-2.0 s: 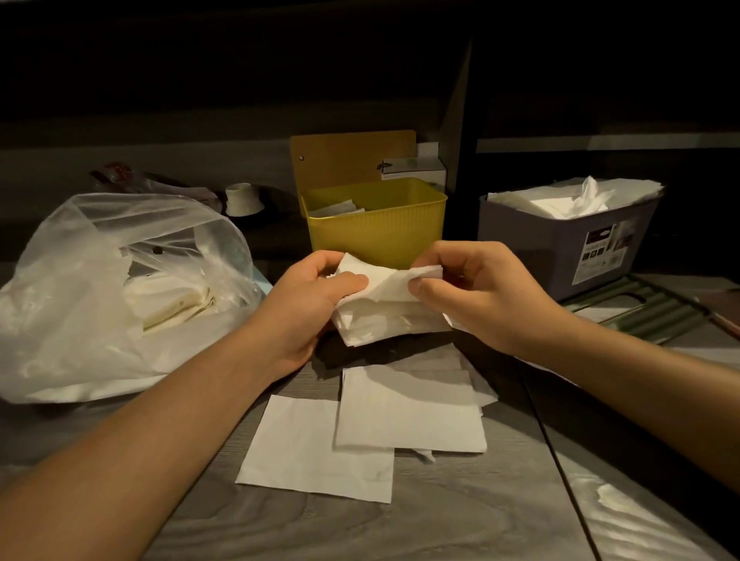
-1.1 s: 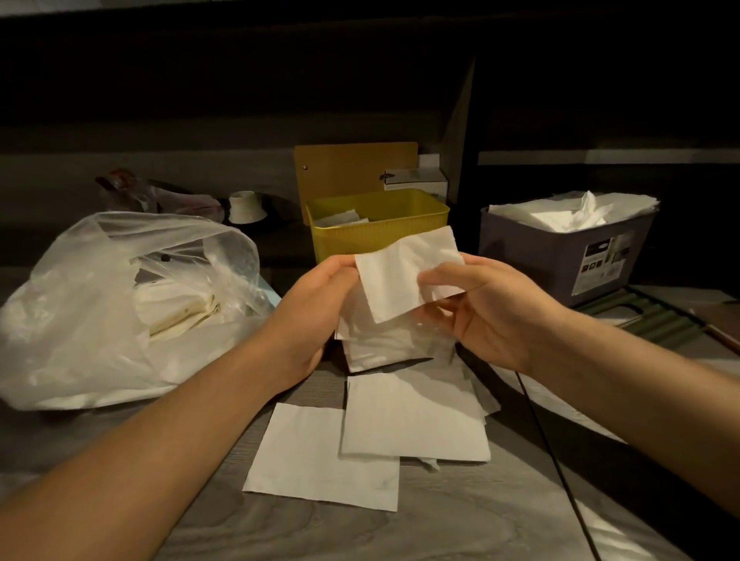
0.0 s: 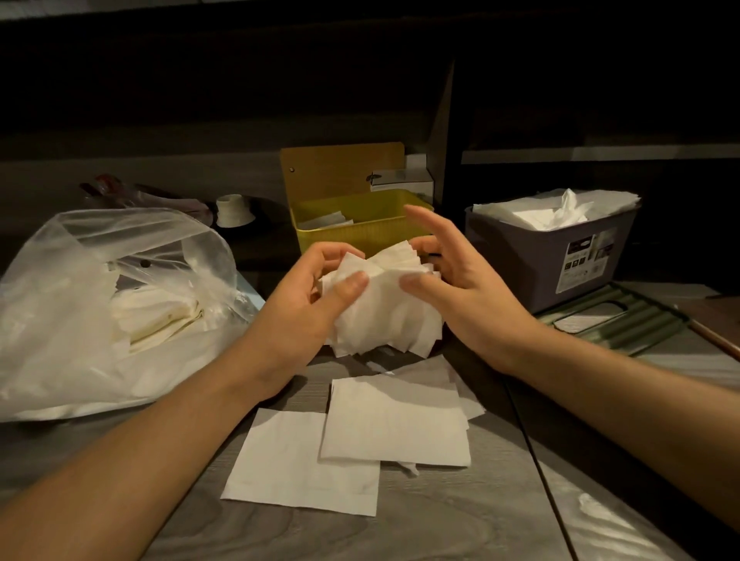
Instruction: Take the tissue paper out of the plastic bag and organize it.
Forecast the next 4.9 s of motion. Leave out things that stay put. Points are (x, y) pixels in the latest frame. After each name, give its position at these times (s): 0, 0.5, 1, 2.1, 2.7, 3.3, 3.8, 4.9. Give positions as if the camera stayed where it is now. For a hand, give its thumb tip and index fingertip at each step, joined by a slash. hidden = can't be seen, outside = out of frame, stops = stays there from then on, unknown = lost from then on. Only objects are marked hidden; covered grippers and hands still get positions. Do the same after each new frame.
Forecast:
left hand: (362, 275)/(366, 249) (356, 253)/(358, 254) (373, 322)/(354, 233) (379, 329)/(351, 226) (340, 259)/(336, 231) (381, 322)/(351, 222) (390, 312)/(347, 222) (343, 260)/(343, 228)
right hand: (396, 274)/(400, 201) (393, 261)/(392, 270) (401, 321)/(401, 227) (409, 306)/(396, 231) (388, 283)/(372, 244) (394, 302)/(393, 246) (395, 305)/(380, 244) (399, 257)/(393, 226)

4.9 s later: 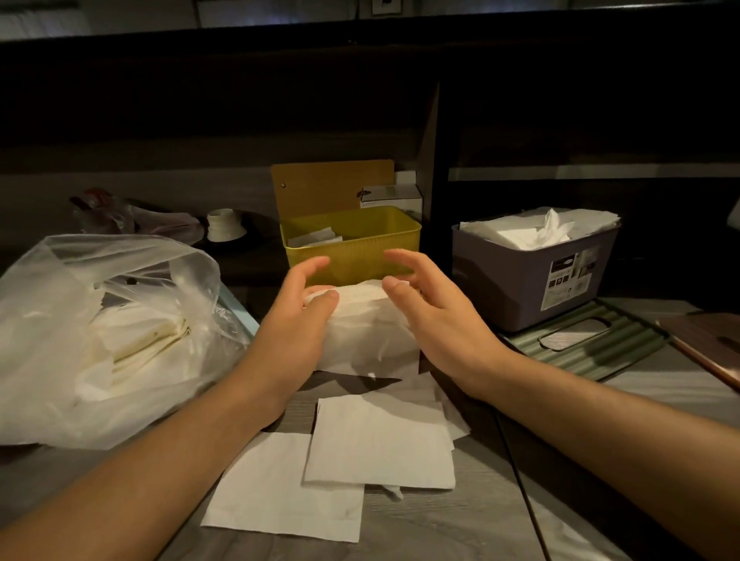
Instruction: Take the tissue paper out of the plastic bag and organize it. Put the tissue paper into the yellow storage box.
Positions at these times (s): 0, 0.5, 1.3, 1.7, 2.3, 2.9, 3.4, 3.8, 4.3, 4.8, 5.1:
white tissue stack: (365, 329) (364, 325) (361, 323) (362, 326) (361, 321) (371, 316) (350, 219) (314, 214) (319, 230) (313, 239) (316, 246)
left hand: (329, 278)/(329, 246) (352, 316)/(338, 248) (355, 321)/(335, 253) (338, 345)/(344, 256) (345, 329)/(321, 242) (375, 329)/(366, 282) (295, 263)/(315, 261) (277, 268)/(291, 260) (281, 271)/(293, 261) stops
right hand: (384, 276)/(379, 244) (375, 339)/(374, 258) (390, 311)/(388, 290) (383, 335)/(372, 229) (386, 325)/(382, 239) (374, 303)/(388, 222) (349, 212)/(383, 177) (319, 214)/(320, 217) (321, 223)/(329, 201) (319, 251)/(295, 235) (319, 263)/(297, 245)

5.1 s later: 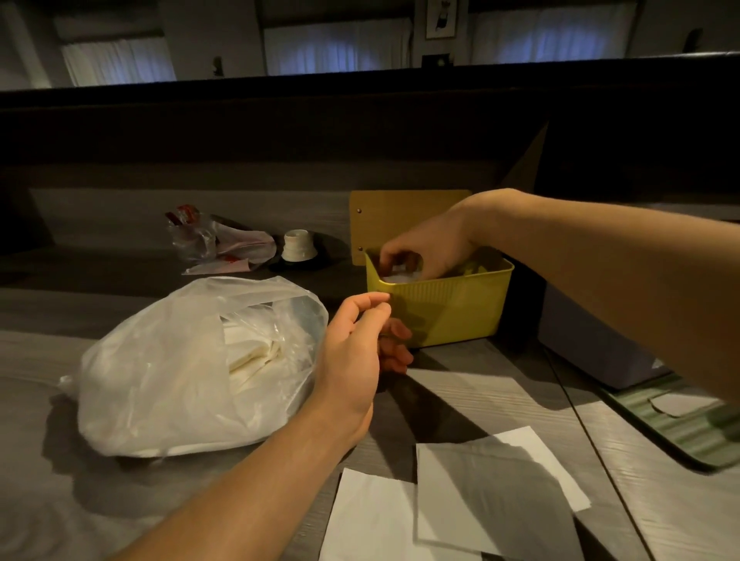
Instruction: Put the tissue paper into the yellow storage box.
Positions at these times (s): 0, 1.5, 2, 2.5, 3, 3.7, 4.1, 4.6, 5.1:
loose bunch of white tissues: (252, 353) hidden hidden (229, 349) (425, 400) (479, 353) (481, 374) (455, 370) (445, 375)
translucent plastic bag: (199, 368) (213, 338) (211, 342) (188, 345) (190, 364) stops
white tissue sheet: hidden hidden hidden hidden (434, 456) (432, 480) stops
left hand: (382, 303)/(393, 295) (244, 428)/(263, 409) (258, 441)/(271, 405) (263, 417)/(265, 368) (334, 415)/(334, 353) (459, 331)/(464, 326) (447, 338)/(464, 331) (444, 347)/(449, 343) (437, 348)/(451, 345)

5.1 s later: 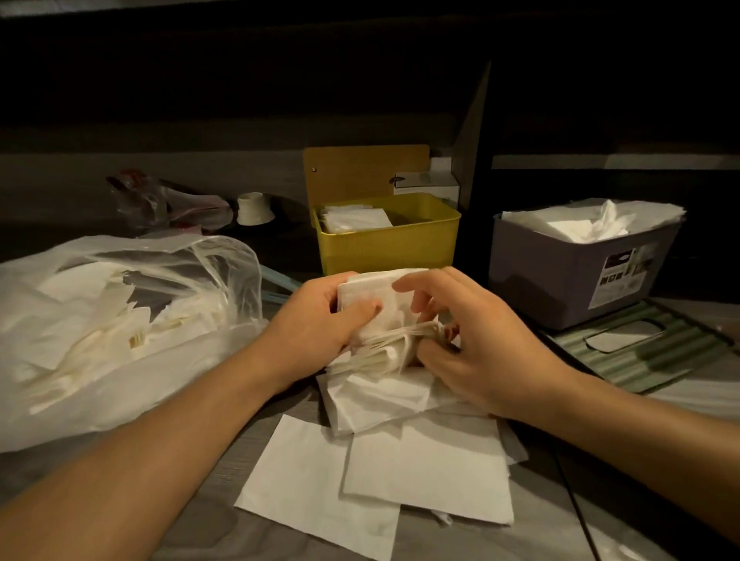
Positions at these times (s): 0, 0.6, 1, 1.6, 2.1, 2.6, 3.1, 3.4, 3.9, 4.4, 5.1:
loose bunch of white tissues: (379, 322) (388, 309) (380, 307) (388, 311) (387, 309) (396, 308) (393, 307) (392, 303) (391, 309) (392, 311) (397, 310)
left hand: (377, 299)/(391, 295) (409, 301)/(397, 271) (372, 303)/(385, 276) (377, 262)/(398, 273) (373, 302)/(386, 265) (396, 344)/(403, 261) (373, 306)/(386, 246) (358, 303)/(373, 250) (370, 306)/(384, 248) (373, 315)/(379, 243) (367, 320)/(381, 247)
right hand: (413, 336)/(386, 285) (409, 291)/(415, 273) (382, 376)/(369, 303) (410, 297)/(405, 300) (397, 354)/(395, 313) (404, 308)/(397, 299) (413, 304)/(407, 245) (437, 285)/(430, 253) (386, 318)/(404, 263) (420, 313)/(386, 271) (420, 304)/(423, 264)

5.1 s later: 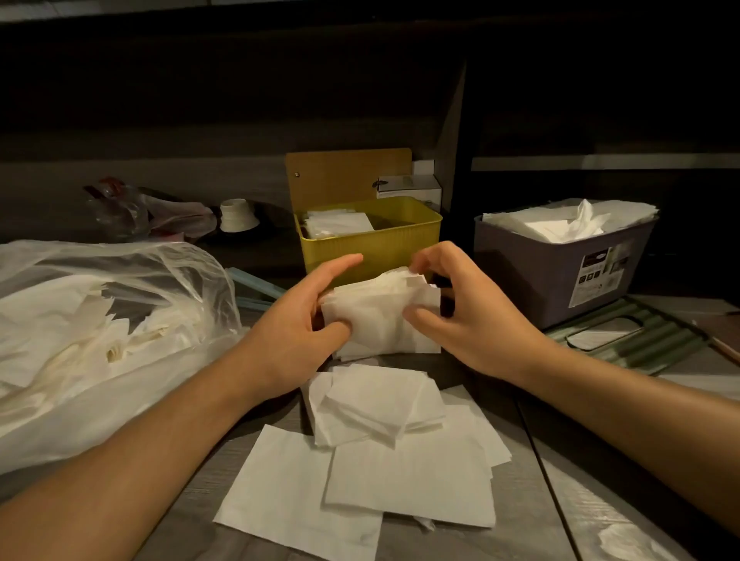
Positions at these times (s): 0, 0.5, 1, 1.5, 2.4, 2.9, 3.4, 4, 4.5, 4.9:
loose bunch of white tissues: (379, 315) (361, 308) (362, 309) (361, 310) (364, 304) (375, 318) (365, 313) (356, 299) (363, 297) (356, 315)
left hand: (350, 326)/(361, 251) (349, 309)/(349, 248) (346, 302)/(349, 250) (368, 318)/(352, 251) (383, 332)/(365, 255) (347, 282)/(358, 253) (348, 303)/(346, 255) (330, 283)/(334, 250) (328, 284)/(335, 254) (353, 299)/(353, 265)
right hand: (402, 307)/(404, 268) (387, 426)/(347, 353) (396, 311)/(383, 334) (392, 336)/(381, 321) (368, 355)/(343, 318) (403, 302)/(404, 326) (392, 323)/(389, 285) (384, 334)/(388, 253) (431, 288)/(425, 243) (434, 243)/(430, 181)

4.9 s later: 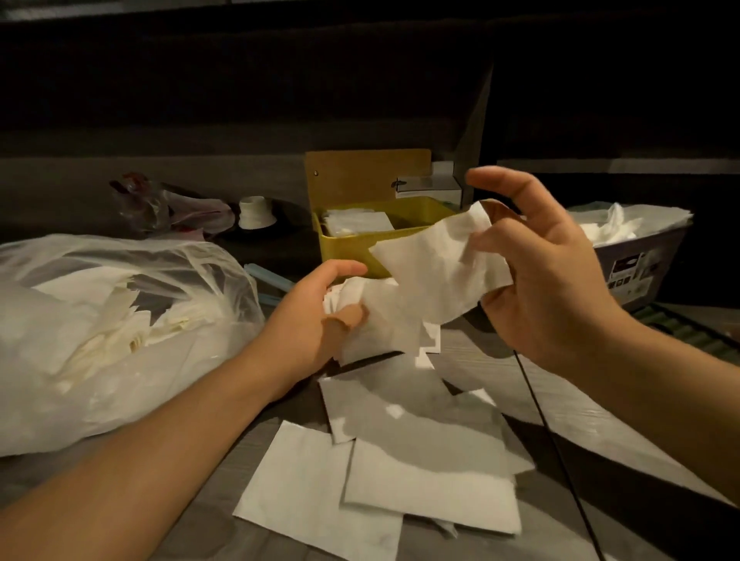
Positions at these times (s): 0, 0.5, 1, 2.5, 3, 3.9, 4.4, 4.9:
loose bunch of white tissues: (376, 315) (383, 316) (392, 316) (370, 311) (359, 299) (371, 309) (359, 307) (383, 307)
small pile of flat tissue sheets: (434, 472) (434, 472) (434, 472) (415, 454) (411, 435) (437, 396) (413, 322) (398, 339)
white tissue sheet: (382, 393) (382, 393) (382, 393) (387, 298) (369, 290) (382, 300) hidden hidden
left hand: (372, 299)/(373, 264) (389, 302)/(382, 275) (367, 262)/(387, 274) (364, 303)/(365, 268) (373, 309)/(366, 270) (377, 314)/(372, 264) (379, 307)/(391, 276) (382, 318)/(387, 263)
right hand: (459, 244)/(458, 180) (405, 290)/(401, 249) (413, 298)/(421, 262) (358, 396)/(323, 343) (366, 359)/(363, 351) (412, 382)/(390, 358) (414, 295)/(366, 212) (397, 328)/(392, 226)

